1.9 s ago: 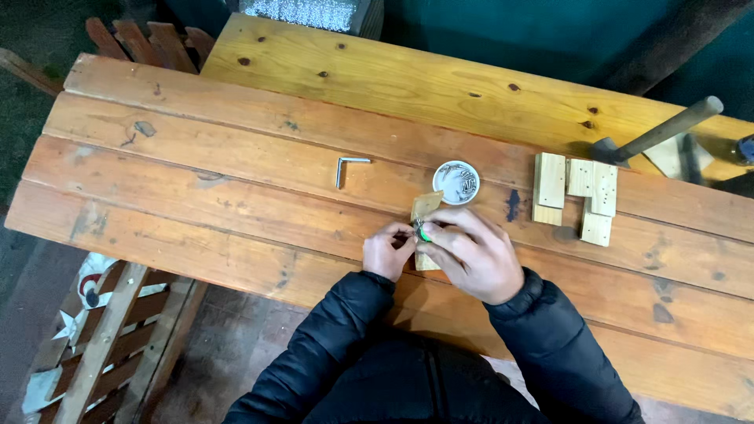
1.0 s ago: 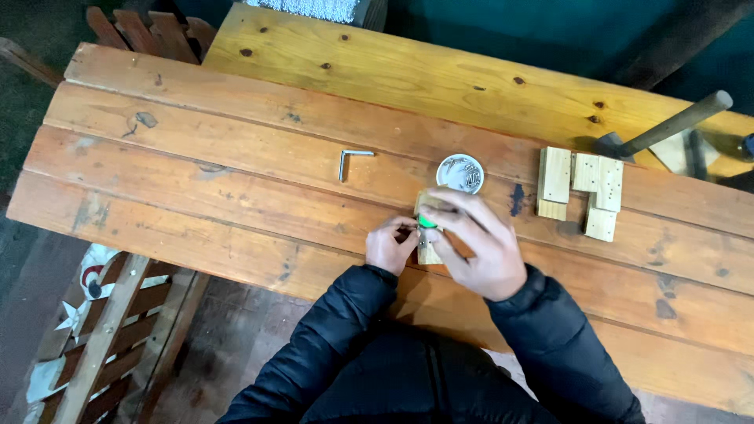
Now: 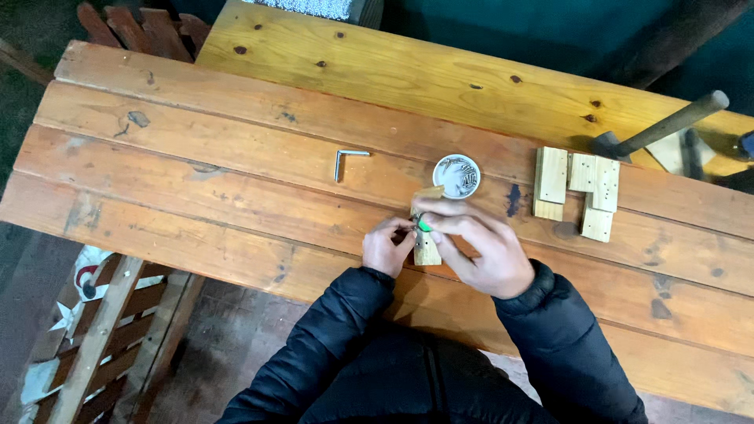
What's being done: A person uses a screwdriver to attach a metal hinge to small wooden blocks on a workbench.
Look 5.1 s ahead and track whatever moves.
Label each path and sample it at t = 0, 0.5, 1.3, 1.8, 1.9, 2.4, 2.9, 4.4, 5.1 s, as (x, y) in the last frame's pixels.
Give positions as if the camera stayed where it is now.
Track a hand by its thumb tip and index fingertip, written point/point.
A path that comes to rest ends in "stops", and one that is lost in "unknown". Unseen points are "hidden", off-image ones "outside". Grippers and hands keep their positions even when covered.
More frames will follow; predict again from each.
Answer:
green and black screwdriver: (422, 223) (426, 217) (443, 217) (438, 214) (436, 212) (437, 222) stops
right hand: (435, 230)/(421, 226) (424, 222)/(435, 213) (439, 222)/(450, 218) (439, 223)/(436, 219) (436, 220)/(437, 216) (442, 227)/(446, 229) (443, 233)/(440, 232) (431, 234)/(435, 223) (428, 227)/(429, 215)

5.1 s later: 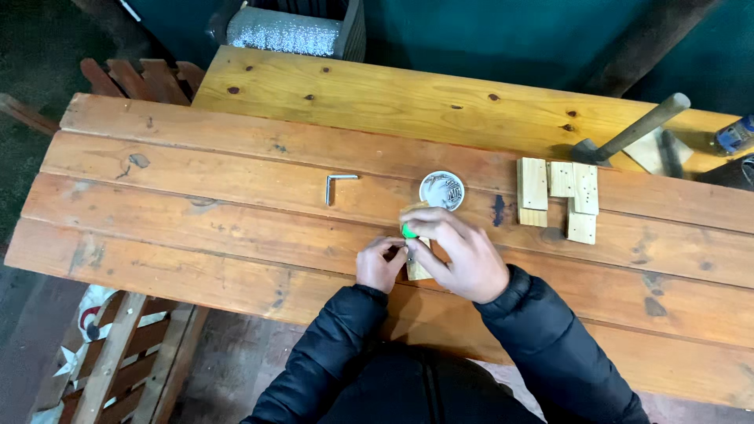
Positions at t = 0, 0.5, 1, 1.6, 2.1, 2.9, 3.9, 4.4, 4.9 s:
green and black screwdriver: (409, 233) (410, 231) (413, 231) (411, 230) (411, 229) (420, 227) (457, 227) (455, 243) (436, 247)
right hand: (406, 238)/(405, 227) (412, 239)/(415, 234) (415, 231)/(405, 226) (414, 233)/(418, 232) (416, 237)/(404, 238) (423, 232)/(418, 217) (453, 233)/(455, 214) (457, 240)/(459, 224) (437, 245)/(437, 235)

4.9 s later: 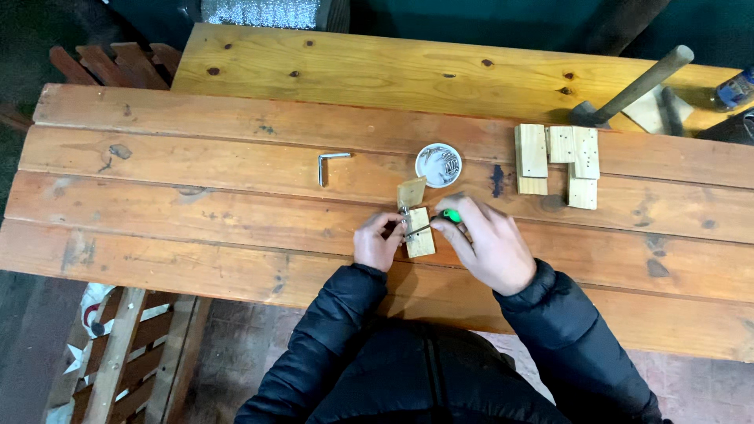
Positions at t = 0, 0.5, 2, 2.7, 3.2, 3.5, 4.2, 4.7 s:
green and black screwdriver: (435, 223) (435, 222) (408, 215) (399, 217) (392, 211) (391, 205) (409, 210) (393, 207)
right hand: (436, 221)/(435, 210) (439, 221)/(436, 208) (434, 214)/(425, 213) (426, 214)/(436, 222) (413, 217)/(425, 227) (406, 200)/(416, 216) (424, 220)/(437, 217) (424, 208)/(423, 224)

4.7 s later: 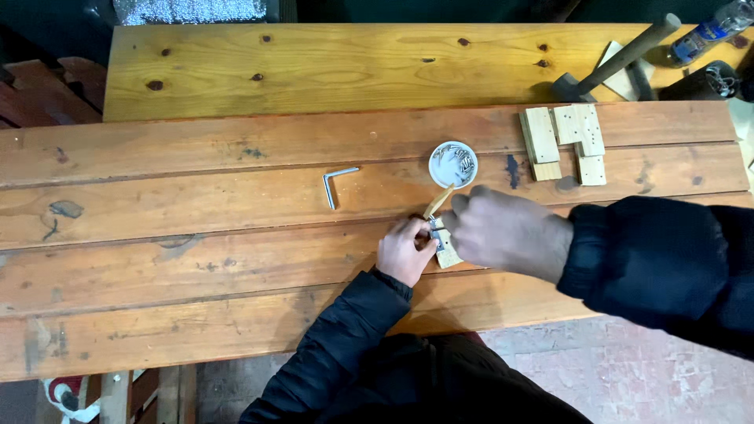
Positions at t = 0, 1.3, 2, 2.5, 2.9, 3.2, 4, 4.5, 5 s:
green and black screwdriver: (445, 228) (451, 224) (453, 228) (436, 223) (438, 223) (448, 224) (447, 226) (450, 229) (466, 243)
left hand: (434, 240)/(427, 229) (434, 237)/(431, 225) (435, 237)/(430, 226) (434, 237)/(428, 223) (436, 237)/(430, 225) (435, 237)/(432, 226) (434, 238)/(432, 224) (436, 243)/(430, 212) (428, 247)/(433, 206)
right hand: (481, 225)/(486, 243) (480, 237)/(458, 209) (488, 243)/(496, 250) (470, 220)/(475, 230) (481, 224)/(465, 227) (498, 218)/(504, 233) (508, 226)/(458, 216) (493, 224)/(510, 248) (503, 263)/(506, 270)

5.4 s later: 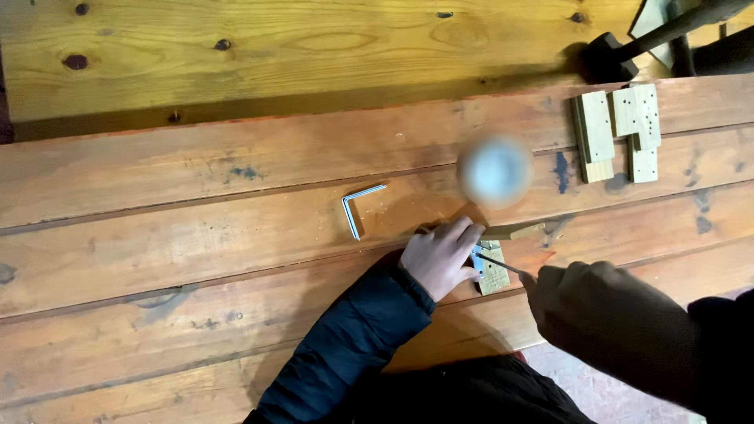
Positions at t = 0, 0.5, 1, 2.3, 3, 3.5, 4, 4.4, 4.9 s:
green and black screwdriver: (518, 272) (518, 277) (519, 293) (524, 278) (522, 278) (534, 277) (531, 289) stops
left hand: (477, 278)/(477, 233) (478, 282)/(473, 236) (478, 283)/(472, 236) (480, 281)/(475, 239) (478, 282)/(474, 235) (480, 284)/(477, 239) (481, 281)/(472, 241) (482, 280)/(470, 238) (483, 281)/(465, 246)
right hand: (582, 302)/(562, 299) (580, 306)/(527, 274) (589, 315)/(551, 320) (579, 296)/(549, 292) (559, 287)/(577, 316) (543, 281)/(548, 270) (554, 286)/(569, 311) (569, 296)/(565, 316) (554, 285)/(565, 308)

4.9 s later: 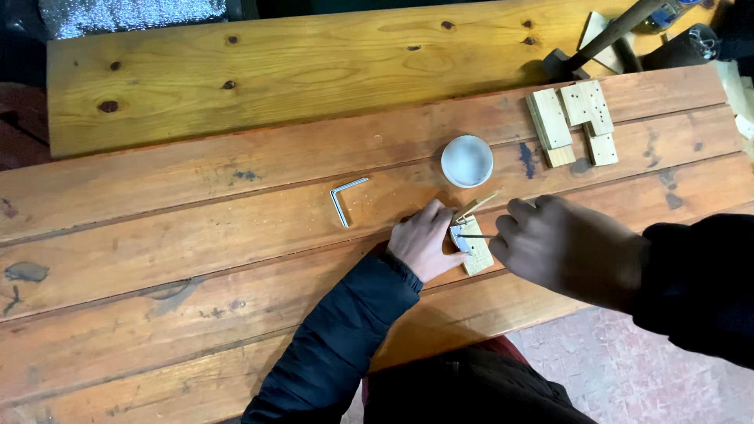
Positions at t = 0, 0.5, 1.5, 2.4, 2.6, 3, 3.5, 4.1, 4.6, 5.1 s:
green and black screwdriver: (494, 237) (491, 236) (590, 242) (573, 228) stops
metal hinge with thin wooden piece attached: (464, 214) (465, 213) (450, 206) (413, 224) (411, 224) (411, 222) (460, 235) (485, 224) (481, 221) (476, 219)
small wooden block with holes: (475, 245) (475, 245) (475, 245) (484, 251) (516, 247) (557, 262) (482, 245) (486, 242) (481, 248) (477, 247)
left hand: (466, 257)/(445, 226) (466, 257)/(449, 219) (452, 218)/(442, 217) (421, 233)/(407, 231) (418, 233)/(401, 232) (414, 233)/(401, 230) (465, 245)/(451, 243) (485, 229)/(477, 228) (480, 229)/(472, 232) (478, 230)/(468, 234)
right hand: (516, 233)/(529, 253) (528, 229)/(532, 247) (588, 252)/(595, 243) (503, 284)/(491, 240) (567, 268)/(523, 222) (637, 289)/(562, 237) (523, 273)/(514, 246) (510, 243)/(507, 243) (492, 242)/(493, 237) (485, 238)/(487, 239)

